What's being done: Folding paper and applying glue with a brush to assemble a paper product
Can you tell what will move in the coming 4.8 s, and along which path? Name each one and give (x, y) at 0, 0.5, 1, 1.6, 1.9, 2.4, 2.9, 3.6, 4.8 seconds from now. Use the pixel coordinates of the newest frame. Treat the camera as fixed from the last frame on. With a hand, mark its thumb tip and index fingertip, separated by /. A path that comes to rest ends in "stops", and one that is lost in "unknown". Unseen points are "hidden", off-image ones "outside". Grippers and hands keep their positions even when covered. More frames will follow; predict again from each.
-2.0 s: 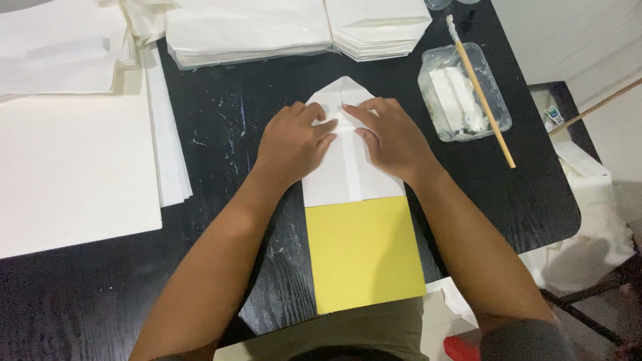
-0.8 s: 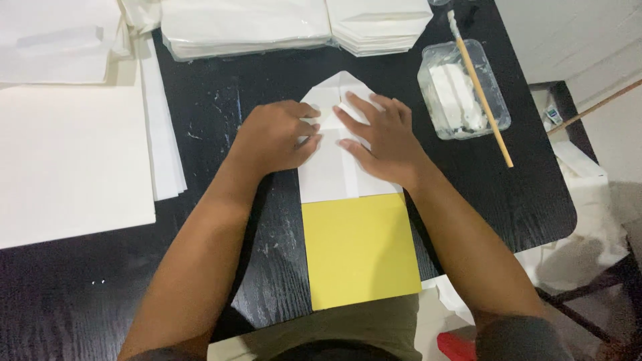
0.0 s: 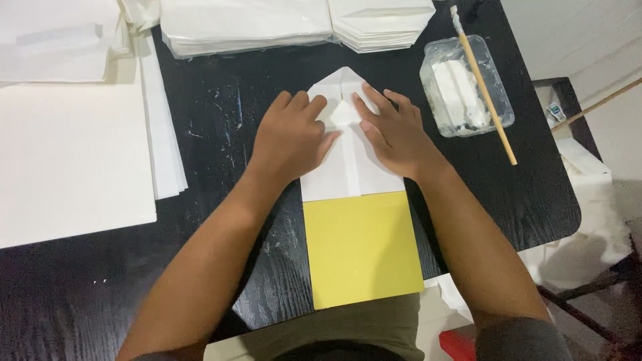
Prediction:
long wooden glue brush: (483, 87) (483, 87) (483, 87) (483, 87) (483, 87) (483, 87) (483, 87) (483, 87) (608, 81)
left hand: (336, 133)/(318, 131) (340, 135)/(329, 128) (333, 126)/(322, 127) (346, 127)/(348, 127) (340, 123)/(344, 129) (288, 83)/(279, 103) (327, 125)/(328, 127) (335, 135)/(330, 113) (333, 130)/(328, 100)
right hand: (365, 122)/(353, 99) (359, 124)/(351, 100) (353, 132)/(340, 109) (355, 126)/(349, 101) (356, 129)/(347, 101) (353, 125)/(346, 103) (351, 129)/(344, 106) (413, 93)/(416, 85) (611, 76)/(580, 77)

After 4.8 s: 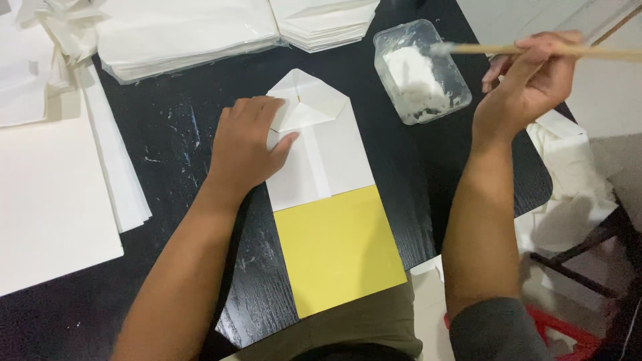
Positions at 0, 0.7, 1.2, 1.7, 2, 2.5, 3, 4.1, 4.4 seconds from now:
long wooden glue brush: (547, 50) (540, 32) (517, 38) (530, 37) (542, 41) (499, 34) (490, 26) (506, 41) (503, 48)
right hand: (546, 45)/(520, 50) (483, 33)/(476, 29) (455, 48)/(455, 37) (485, 37)/(488, 33) (491, 42)/(498, 31) (467, 40)/(461, 36) (465, 31)/(461, 38) (486, 47)/(479, 41) (479, 62)/(476, 44)

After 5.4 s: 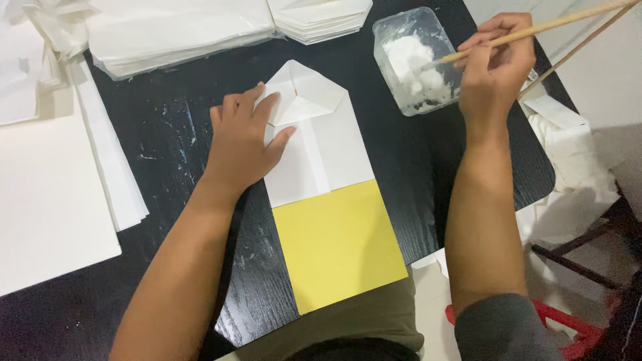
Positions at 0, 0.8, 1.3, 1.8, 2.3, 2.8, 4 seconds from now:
white paper bag with yellow card insert: (323, 188) (337, 208) (336, 207) (336, 209) (347, 225) (344, 218) (342, 213)
long wooden glue brush: (528, 32) (504, 32) (502, 35) (533, 37) (533, 28) (444, 58) (396, 76)
left hand: (291, 128)/(274, 98) (308, 145)/(289, 107) (307, 146)/(290, 108) (309, 145)/(292, 109) (313, 153)/(300, 122) (362, 166)/(340, 117) (362, 165)/(339, 117)
right hand: (487, 41)/(484, 31) (451, 45)/(454, 35) (465, 49)/(465, 35) (510, 32)/(514, 25) (509, 15)/(502, 27) (403, 59)/(415, 58) (335, 92)/(339, 81)

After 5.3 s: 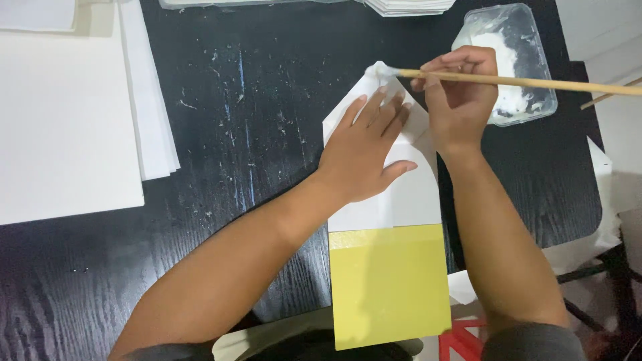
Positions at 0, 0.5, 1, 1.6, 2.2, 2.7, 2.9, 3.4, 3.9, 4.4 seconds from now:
white paper bag with yellow card insert: (383, 211) (383, 211) (384, 210) (383, 211) (383, 211) (384, 210) (383, 210) (365, 211) stops
long wooden glue brush: (517, 82) (515, 81) (512, 79) (521, 94) (525, 91) (525, 92) (527, 94) (526, 65) (524, 72) (529, 74)
right hand: (428, 71)/(449, 63) (425, 76)/(447, 65) (416, 75)/(434, 64) (426, 75)/(446, 69) (430, 72)/(444, 62) (435, 70)/(453, 63) (440, 69)/(458, 60) (443, 59)/(466, 52) (432, 66)/(451, 59) (445, 76)/(458, 63)

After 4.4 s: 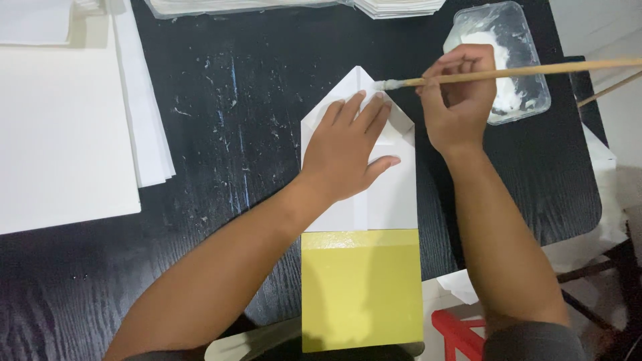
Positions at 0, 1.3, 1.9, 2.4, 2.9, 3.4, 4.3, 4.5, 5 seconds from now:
long wooden glue brush: (517, 72) (516, 106) (530, 94) (513, 97) (481, 99) (501, 103) (594, 60) (606, 29) outside
right hand: (434, 77)/(445, 63) (427, 82)/(427, 66) (441, 79)/(447, 63) (432, 60)/(445, 53) (406, 66)/(414, 53) (421, 75)/(417, 62) (557, 49)/outside (555, 64)/outside (626, 39)/outside

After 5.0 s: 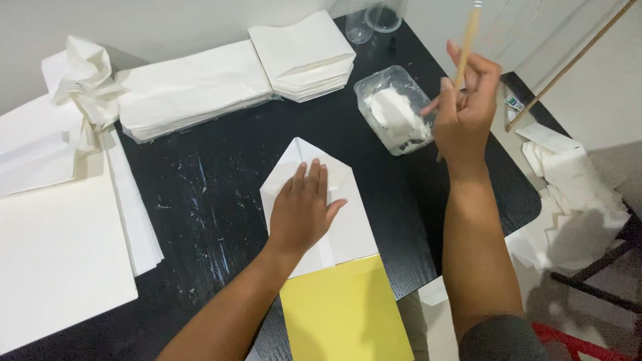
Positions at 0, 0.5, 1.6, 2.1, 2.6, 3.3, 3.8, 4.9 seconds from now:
white paper bag with yellow card insert: (326, 257) (324, 256) (324, 263) (317, 258) (342, 254) (341, 262) stops
long wooden glue brush: (457, 78) (403, 101) (400, 112) stops
left hand: (344, 202)/(323, 166) (341, 200)/(324, 168) (301, 189)/(268, 153) (297, 181)/(259, 136) (297, 172)/(278, 138) (292, 174)/(282, 140) (300, 182)/(296, 145) (303, 186)/(294, 144)
right hand: (448, 80)/(460, 61) (399, 113)/(401, 91) (314, 165)/(333, 143) (309, 176)/(316, 134) (314, 176)/(317, 132) (303, 191)/(299, 142) (315, 177)/(313, 135) (316, 167)/(311, 135)

